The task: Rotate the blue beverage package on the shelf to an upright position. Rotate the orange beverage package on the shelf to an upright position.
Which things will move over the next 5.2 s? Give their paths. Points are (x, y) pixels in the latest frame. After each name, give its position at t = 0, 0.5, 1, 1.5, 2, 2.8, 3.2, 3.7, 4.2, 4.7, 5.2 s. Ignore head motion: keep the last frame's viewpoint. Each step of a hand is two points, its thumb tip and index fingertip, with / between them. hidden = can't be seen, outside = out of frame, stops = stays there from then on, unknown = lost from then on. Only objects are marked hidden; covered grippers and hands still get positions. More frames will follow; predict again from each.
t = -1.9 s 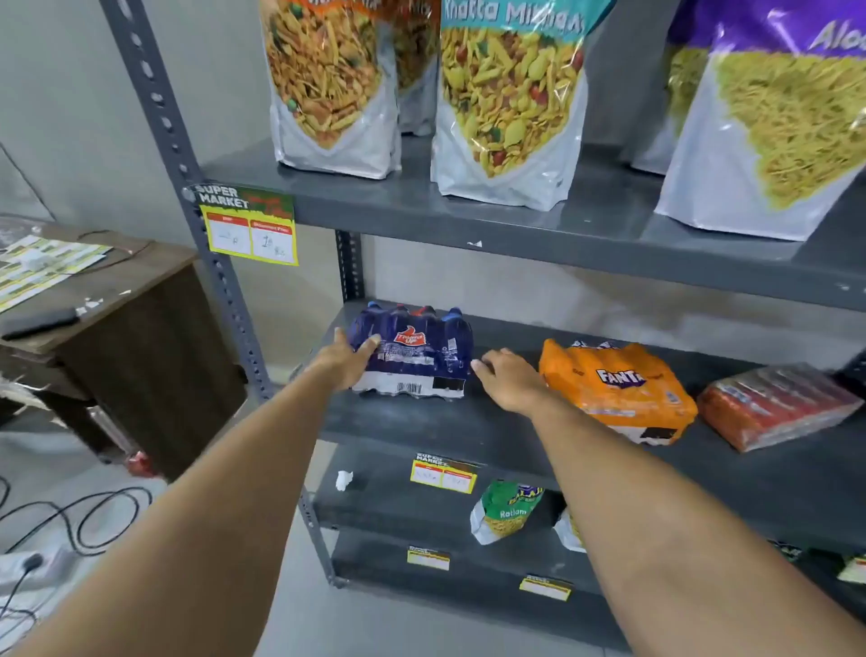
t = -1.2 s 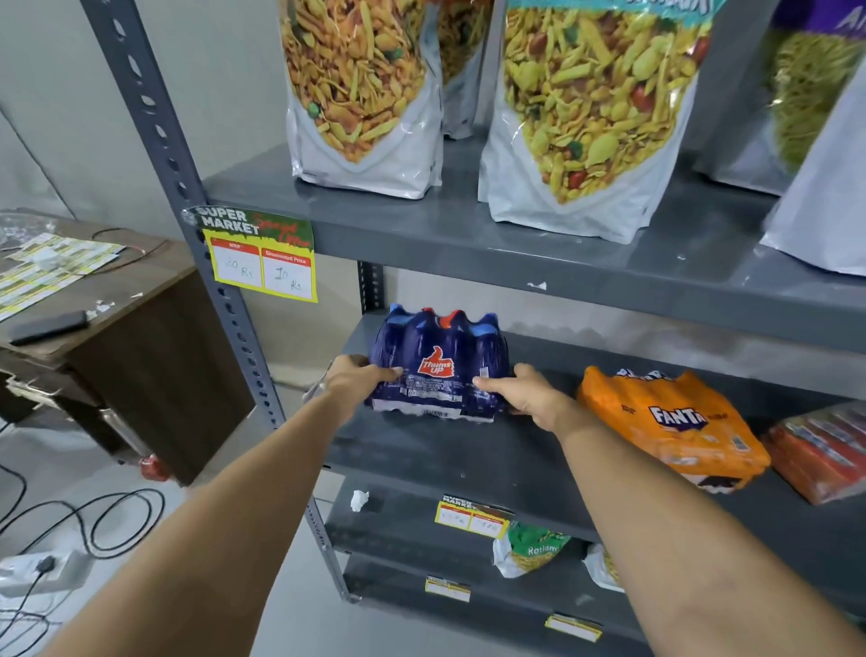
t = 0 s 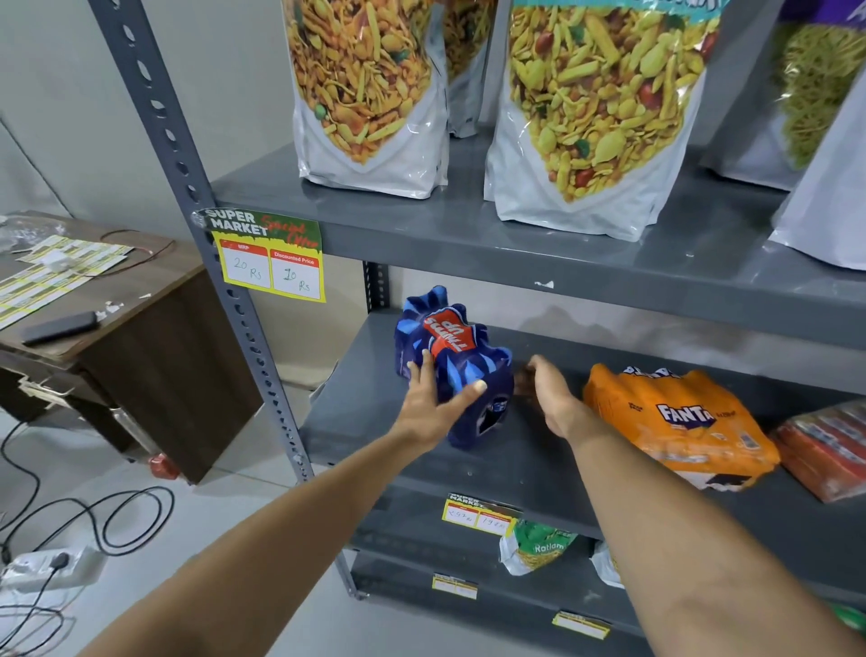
blue Thums Up bottle pack: (455, 366) (434, 365) (429, 362) (424, 388) (391, 391) stops
orange Fanta bottle pack: (682, 424) (682, 424) (682, 424) (682, 424) (682, 424) (670, 424) (691, 416) (671, 411) (671, 415) (662, 417) (630, 408)
left hand: (480, 379)/(429, 352) (396, 345)/(394, 343) (371, 318)/(379, 323) (361, 339)/(367, 336) (461, 352)/(455, 339) (647, 404)/(602, 378) (671, 422)/(632, 371) (628, 433)/(589, 419) (735, 421)/(637, 392) (684, 414)/(637, 377) (597, 364)/(573, 357)
right hand: (533, 364)/(512, 376) (482, 311)/(479, 295) (479, 343)/(485, 324) (470, 392)/(487, 366) (600, 384)/(596, 380) (731, 391)/(731, 418) (756, 415)/(756, 417) (762, 430)/(754, 413) (764, 395)/(741, 410) (739, 378)/(708, 393) (706, 370)/(705, 377)

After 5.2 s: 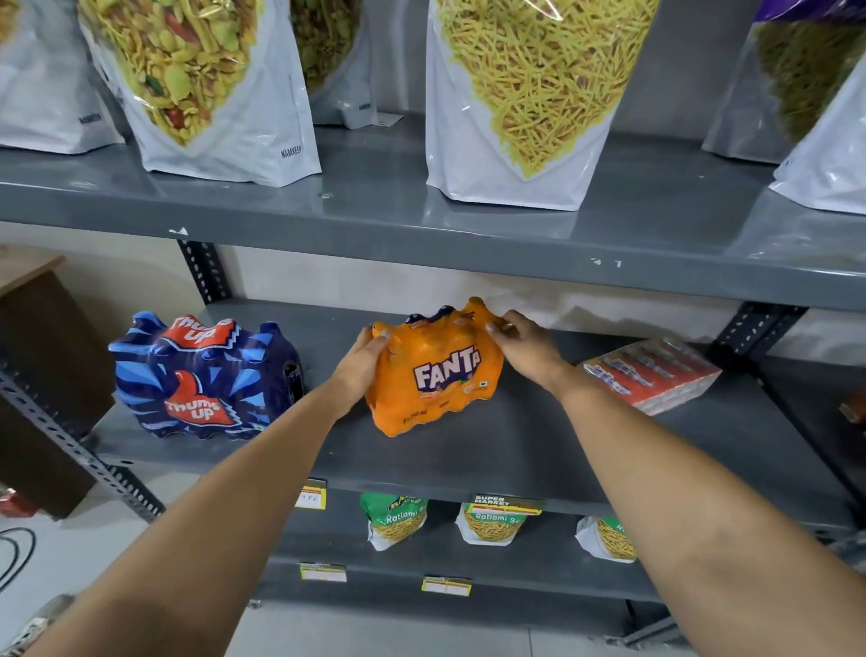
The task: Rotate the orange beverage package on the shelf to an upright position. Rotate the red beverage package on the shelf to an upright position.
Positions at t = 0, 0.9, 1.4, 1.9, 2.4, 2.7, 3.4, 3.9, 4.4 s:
orange Fanta bottle pack: (434, 368) (428, 402) stops
red juice carton pack: (651, 377) (651, 377) (636, 383) (631, 381) (632, 385) (627, 390) (611, 403) (597, 392) (656, 422)
left hand: (387, 328)/(380, 326) (370, 346)/(376, 332) (524, 363)/(498, 363) (635, 387)/(609, 386) (598, 399)/(586, 375) (573, 381)/(574, 402) (653, 423)/(639, 377) (575, 367)/(565, 387) (641, 391)/(626, 414)
right hand: (486, 324)/(494, 332) (521, 394)/(532, 423) (653, 377)/(649, 377) (680, 368)/(692, 368) (692, 414)/(710, 385) (742, 410)/(716, 395) (640, 339)/(640, 337) (647, 363)/(662, 359) (728, 401)/(731, 400)

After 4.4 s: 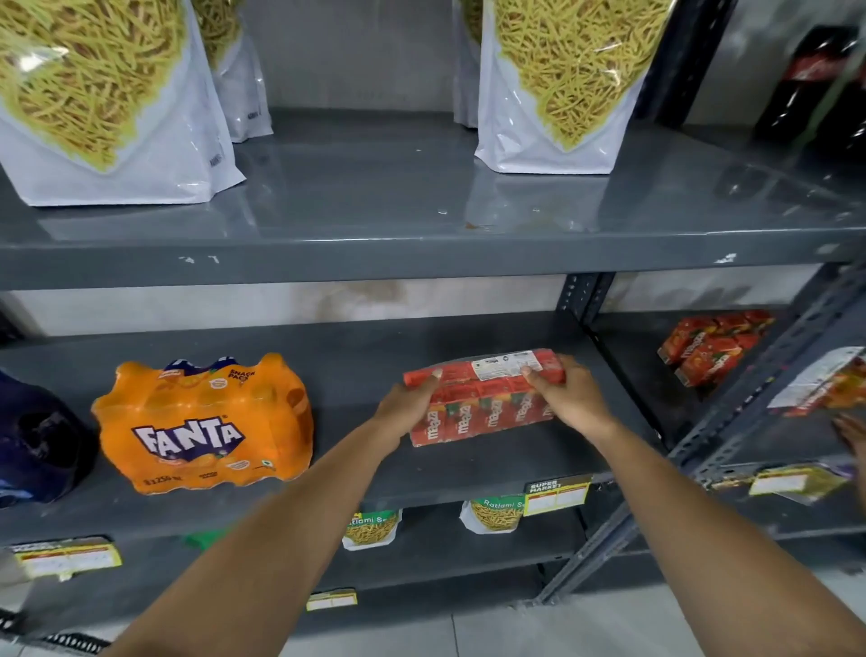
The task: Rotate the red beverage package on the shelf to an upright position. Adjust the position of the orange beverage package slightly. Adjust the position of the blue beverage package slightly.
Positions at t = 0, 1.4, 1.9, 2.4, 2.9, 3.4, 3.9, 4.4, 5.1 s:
blue Thums Up bottle pack: (32, 440) (32, 440) (32, 440) (32, 440) (32, 440) (32, 440) (32, 440) (68, 419) (182, 411)
orange Fanta bottle pack: (204, 424) (204, 424) (204, 424) (214, 424) (331, 418) stops
red juice carton pack: (484, 397) (534, 409) (541, 405) stops
left hand: (442, 372)/(442, 397) (494, 390)/(484, 412) (328, 351)/(325, 327) (123, 382)/(156, 423) (257, 379)/(272, 424) (255, 382)/(265, 415) outside outside outside
right hand: (525, 368)/(538, 365) (576, 383)/(595, 378) (512, 372)/(531, 344) (258, 405)/(259, 369) (387, 397)/(381, 362) (362, 378)/(375, 369) (103, 377)/(111, 364) outside/(10, 394) (136, 404)/(149, 389)

